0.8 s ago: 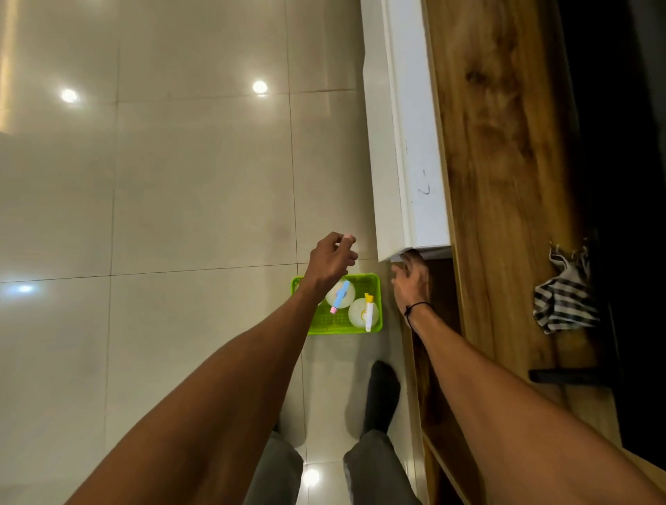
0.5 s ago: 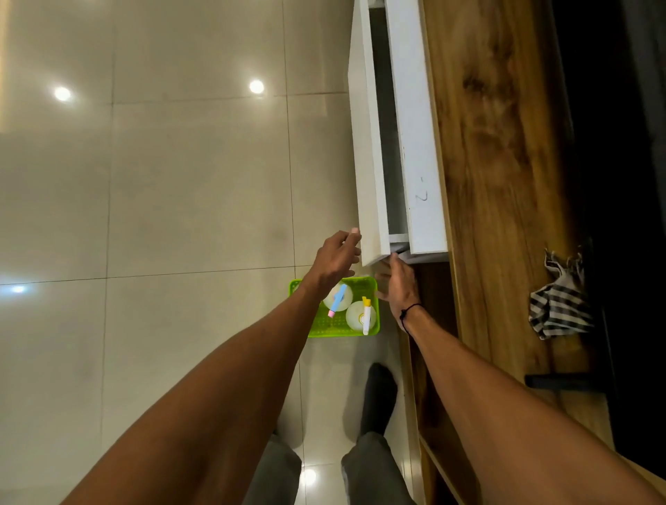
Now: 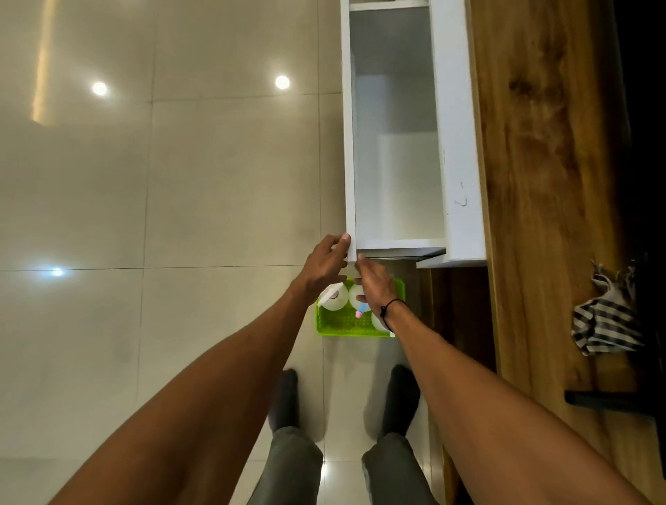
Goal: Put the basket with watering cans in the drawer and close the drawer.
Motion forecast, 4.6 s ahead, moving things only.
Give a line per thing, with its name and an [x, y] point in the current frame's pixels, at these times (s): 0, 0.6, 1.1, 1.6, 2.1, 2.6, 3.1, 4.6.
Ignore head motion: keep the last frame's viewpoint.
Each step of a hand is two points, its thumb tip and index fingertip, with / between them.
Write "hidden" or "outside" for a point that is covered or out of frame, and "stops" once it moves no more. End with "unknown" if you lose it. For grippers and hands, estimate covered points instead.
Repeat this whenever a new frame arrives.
white drawer: [393, 135] [375, 135] [364, 147] stops
green basket with spray bottles: [359, 309] [359, 309] [359, 309] [359, 309] [360, 315] [360, 333] [396, 248] [347, 139]
left hand: [347, 234]/[348, 241] [300, 227]/[303, 242] [270, 264]/[292, 282] [309, 283]/[311, 296] [322, 297]/[333, 307] [305, 320]/[322, 327] [340, 298]/[367, 302] [323, 182]/[350, 191]
right hand: [359, 252]/[345, 262] [309, 249]/[305, 262] [339, 258]/[337, 268] [399, 279]/[402, 292] [399, 286]/[394, 304] [412, 293]/[410, 316] [390, 108]/[417, 169] [319, 81]/[346, 116]

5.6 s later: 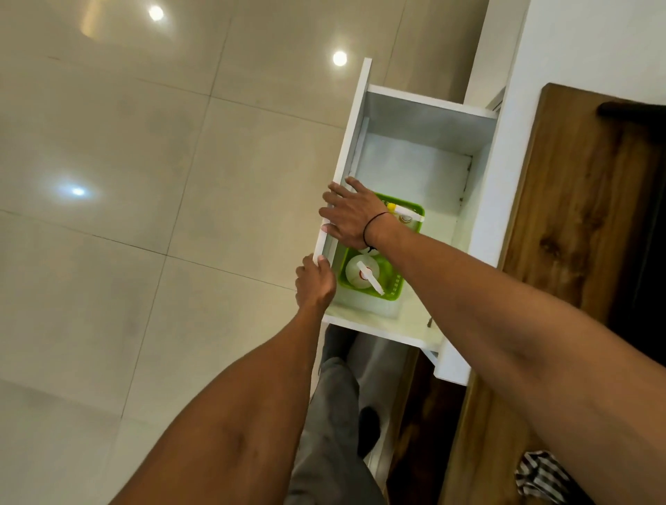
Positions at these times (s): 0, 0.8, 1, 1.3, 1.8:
white drawer: [406, 208] [438, 200] [443, 203] [445, 210] [447, 226]
left hand: [318, 255]/[312, 259] [405, 279]/[386, 272] [426, 289]/[404, 279] [451, 303]/[427, 289] [454, 356]/[428, 343]
right hand: [323, 224]/[323, 210] [396, 260]/[395, 220] [411, 266]/[412, 228] [421, 285]/[426, 250] [430, 323]/[438, 293]

